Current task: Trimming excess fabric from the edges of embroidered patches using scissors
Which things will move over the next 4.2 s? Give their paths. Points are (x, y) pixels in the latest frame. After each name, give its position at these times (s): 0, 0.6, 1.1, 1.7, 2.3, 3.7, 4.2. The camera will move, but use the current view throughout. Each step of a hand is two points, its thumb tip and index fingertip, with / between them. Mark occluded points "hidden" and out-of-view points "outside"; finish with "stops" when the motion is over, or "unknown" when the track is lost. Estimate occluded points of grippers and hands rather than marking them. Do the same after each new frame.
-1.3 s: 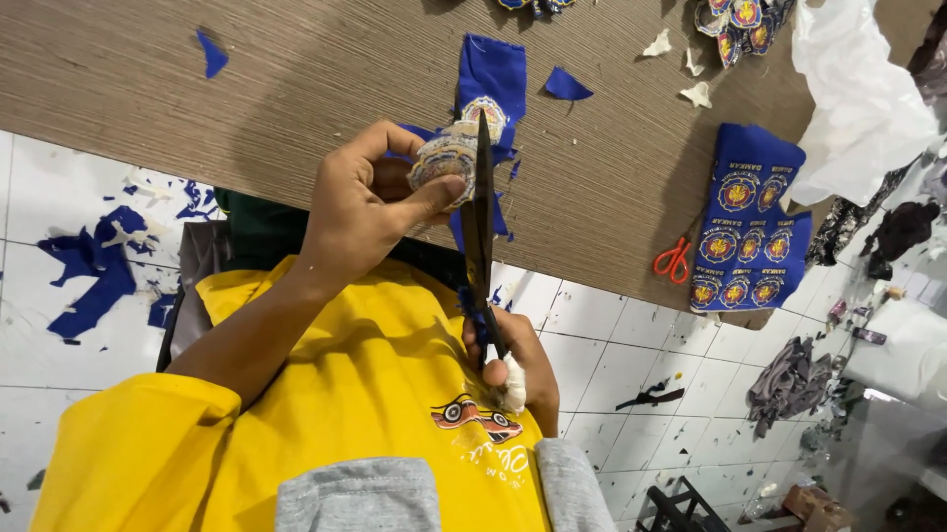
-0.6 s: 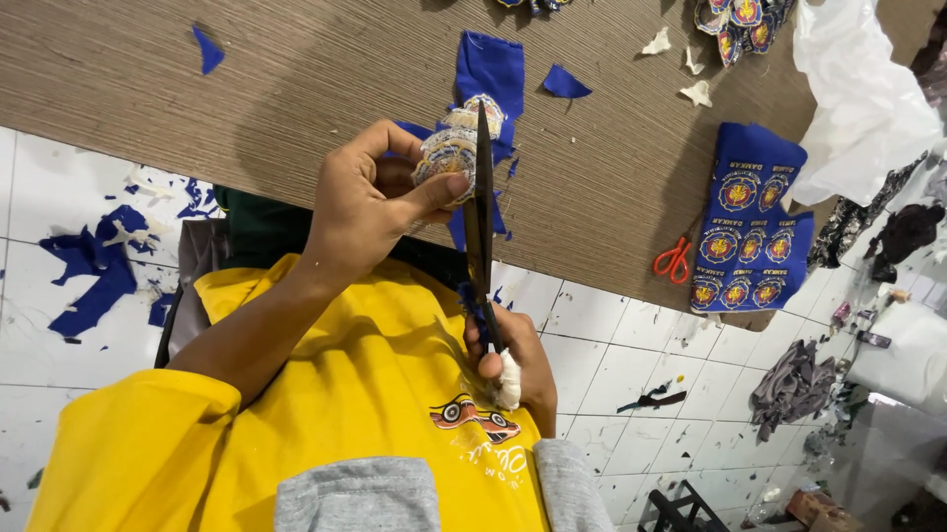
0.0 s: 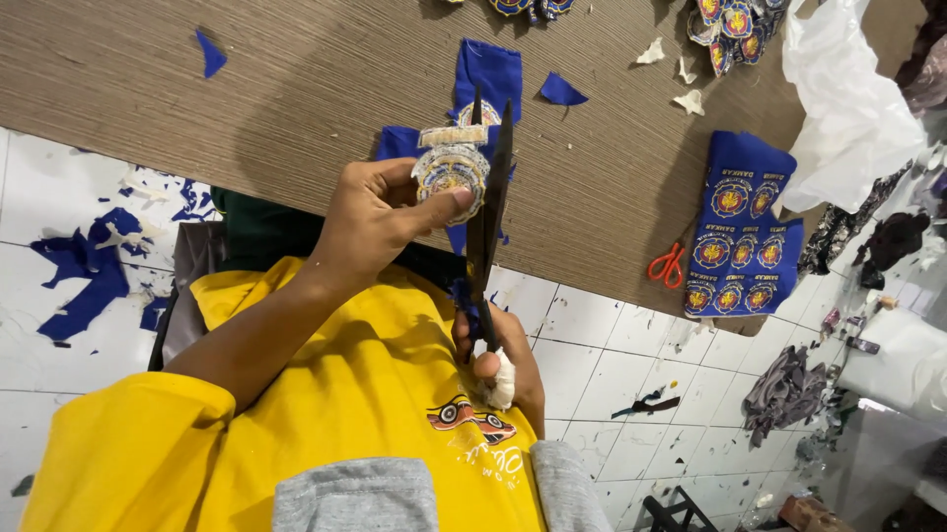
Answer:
large black scissors: (482, 248) (485, 252) (489, 253) (492, 255) stops
round embroidered patch with name tab: (451, 171) (457, 168) (462, 175) (469, 176) (469, 180) (461, 181) (466, 192)
left hand: (476, 193)/(458, 192) (478, 193)/(467, 203) (484, 197)/(468, 208) (482, 202)/(476, 196) (481, 205)/(456, 221) (467, 215)/(441, 225) (472, 203)/(468, 185)
right hand: (489, 375)/(457, 337) (503, 375)/(464, 338) (485, 380)/(460, 334) (506, 371)/(468, 341) (515, 387)/(475, 348) (495, 389)/(479, 337) (497, 387)/(474, 339)

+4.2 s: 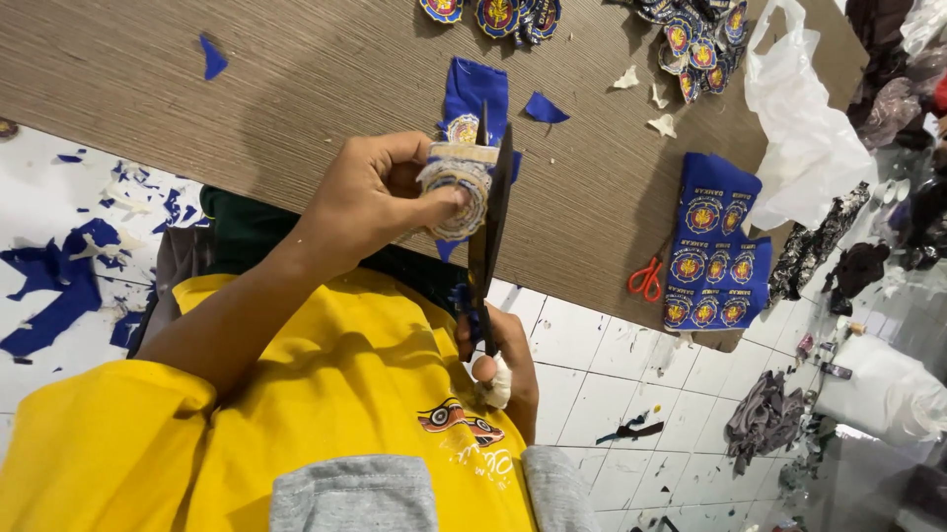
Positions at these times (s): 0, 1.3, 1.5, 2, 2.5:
round embroidered patch with name tab: (456, 189) (457, 186) (453, 201) (486, 219) (515, 227)
left hand: (461, 200)/(458, 183) (468, 191)/(466, 176) (469, 170)/(476, 143) (466, 197)/(463, 191) (492, 226)/(467, 240)

